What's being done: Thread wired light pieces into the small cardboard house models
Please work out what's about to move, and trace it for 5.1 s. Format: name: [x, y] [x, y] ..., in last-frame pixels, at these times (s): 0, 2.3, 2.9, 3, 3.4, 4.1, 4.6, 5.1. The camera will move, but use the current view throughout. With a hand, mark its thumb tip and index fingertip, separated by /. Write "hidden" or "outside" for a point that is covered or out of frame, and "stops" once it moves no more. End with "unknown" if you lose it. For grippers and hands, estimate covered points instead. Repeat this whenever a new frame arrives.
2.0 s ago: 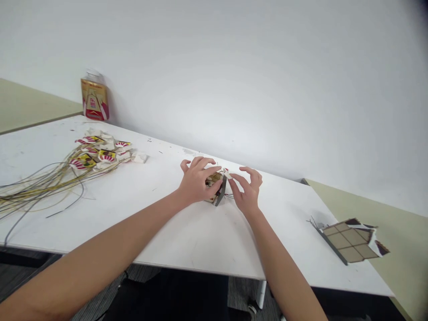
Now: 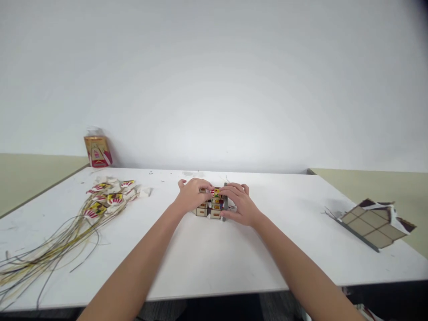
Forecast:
light piece with yellow and black wires: [144, 192] [144, 192] [144, 192] [144, 192] [139, 196] [130, 182] [145, 180] [206, 214]
left hand: [213, 192]/[214, 193] [15, 216]/[35, 197] [125, 203]/[123, 207] [122, 202]/[122, 206] [116, 201]/[117, 201] [109, 171]/[107, 171] [130, 163]/[129, 168] [201, 199]/[200, 203]
right hand: [219, 212]/[218, 194] [241, 186]/[247, 175] [241, 187]/[246, 177] [240, 187]/[245, 177] [241, 187]/[245, 177] [240, 187]/[244, 176] [239, 186]/[243, 176] [232, 193]/[230, 189]

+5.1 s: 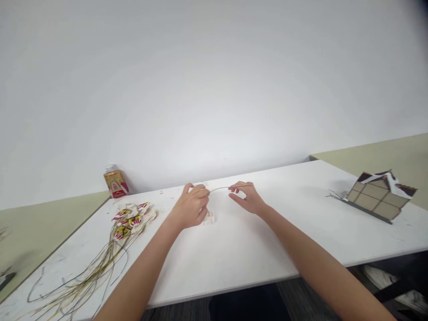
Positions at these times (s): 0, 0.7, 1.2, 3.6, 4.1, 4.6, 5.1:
cardboard house model: [378, 197] [378, 197] [378, 197] [378, 197] [378, 197] [378, 197] [369, 189]
light piece with yellow and black wires: [209, 218] [228, 240] [227, 224] [262, 196] [279, 192] hidden hidden
left hand: [203, 206]/[203, 210] [223, 220]/[227, 218] [217, 209]/[225, 199] unknown
right hand: [231, 195]/[229, 192] [223, 206]/[224, 207] [231, 190]/[234, 191] [269, 161]/[272, 169] [304, 161]/[295, 166] [372, 172]/[385, 166] [354, 175]/[420, 181]

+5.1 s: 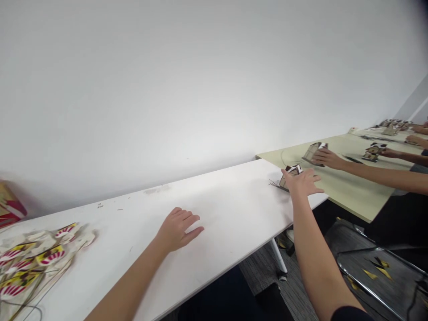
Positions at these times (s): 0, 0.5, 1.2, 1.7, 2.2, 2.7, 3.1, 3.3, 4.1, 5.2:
cardboard house model: [292, 177] [278, 175] [180, 188] [186, 201] [190, 203] stops
light piece with yellow and black wires: hidden hidden [196, 201] [218, 187] [216, 190] [219, 197] [221, 197] [221, 199] [222, 202] [219, 199]
left hand: [199, 227]/[197, 223] [197, 224]/[197, 219] [171, 202]/[164, 193] [187, 211]/[164, 190] [193, 220]/[173, 190] [173, 210]/[176, 211] [174, 212]/[177, 212] [175, 212]/[176, 212] [180, 212]/[179, 213] [179, 208]/[171, 222]
right hand: [284, 169]/[312, 170] [274, 170]/[295, 167] [188, 176]/[187, 170] [210, 169]/[214, 180] [209, 170]/[209, 177] [212, 171]/[216, 177] [212, 177]/[219, 183] [213, 181]/[222, 185] [197, 191]/[201, 196] [223, 202]/[222, 196]

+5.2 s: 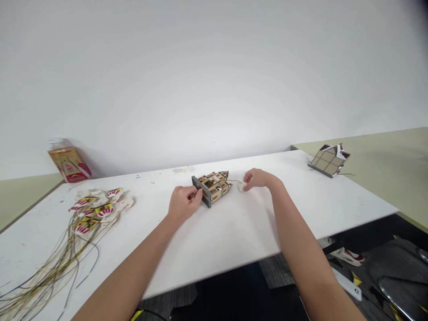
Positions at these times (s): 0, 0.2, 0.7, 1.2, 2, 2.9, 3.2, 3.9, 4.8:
light piece with yellow and black wires: [242, 187] [241, 185] [227, 167] [218, 175] [203, 181] [202, 182] [203, 183] stops
left hand: [201, 190]/[193, 202] [198, 188]/[190, 200] [188, 179]/[186, 190] [171, 172]/[169, 178] [194, 187]/[189, 178] [194, 189]/[194, 182] [195, 190]/[197, 184] [196, 188]/[201, 182] [197, 193]/[204, 190]
right hand: [246, 191]/[246, 184] [246, 187]/[244, 180] [229, 168]/[231, 159] [217, 178]/[215, 172] [210, 184]/[203, 184] [211, 185]/[209, 187] [210, 187]/[211, 189] [211, 185]/[211, 187] [216, 183]/[213, 189]

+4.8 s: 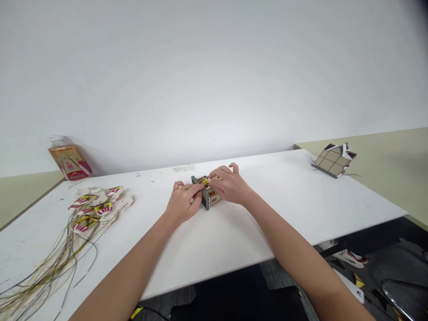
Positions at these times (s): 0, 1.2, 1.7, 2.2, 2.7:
left hand: [197, 193]/[204, 189] [197, 194]/[205, 190] [192, 188]/[187, 166] [195, 185]/[165, 161] [140, 161]/[145, 166]
right hand: [216, 182]/[213, 188] [219, 187]/[208, 187] [222, 182]/[212, 177] [223, 182]/[211, 184] [222, 183]/[209, 185]

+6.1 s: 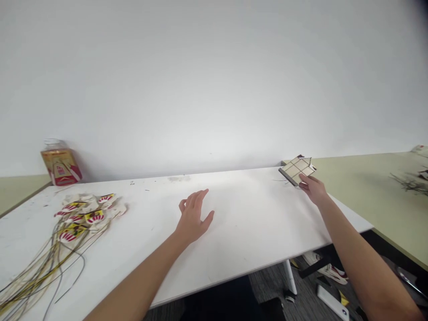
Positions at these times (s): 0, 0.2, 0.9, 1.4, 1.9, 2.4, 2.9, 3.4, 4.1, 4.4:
cardboard house model: [298, 170] [267, 167] [204, 198] [195, 206] [201, 208] [201, 208] [203, 207] [200, 207] [207, 201] [209, 200]
light piece with yellow and black wires: hidden hidden hidden [102, 216] [104, 219] [112, 215] [70, 205] [172, 161] [265, 163] [266, 164]
left hand: [209, 210]/[208, 192] [212, 211]/[208, 191] [213, 211]/[192, 184] [213, 213]/[194, 185] [207, 217]/[196, 186] [209, 220]/[195, 186] [207, 212]/[194, 187] [213, 218]/[195, 185] [212, 214]/[197, 185] [212, 214]/[198, 186]
right hand: [298, 176]/[302, 177] [275, 172]/[274, 173] [221, 209]/[212, 199] [210, 222]/[199, 206] [112, 223]/[106, 224] [100, 214]/[104, 217] [18, 186]/[31, 189] [152, 130]/[154, 135] [254, 143]/[253, 147] [255, 143]/[252, 147]

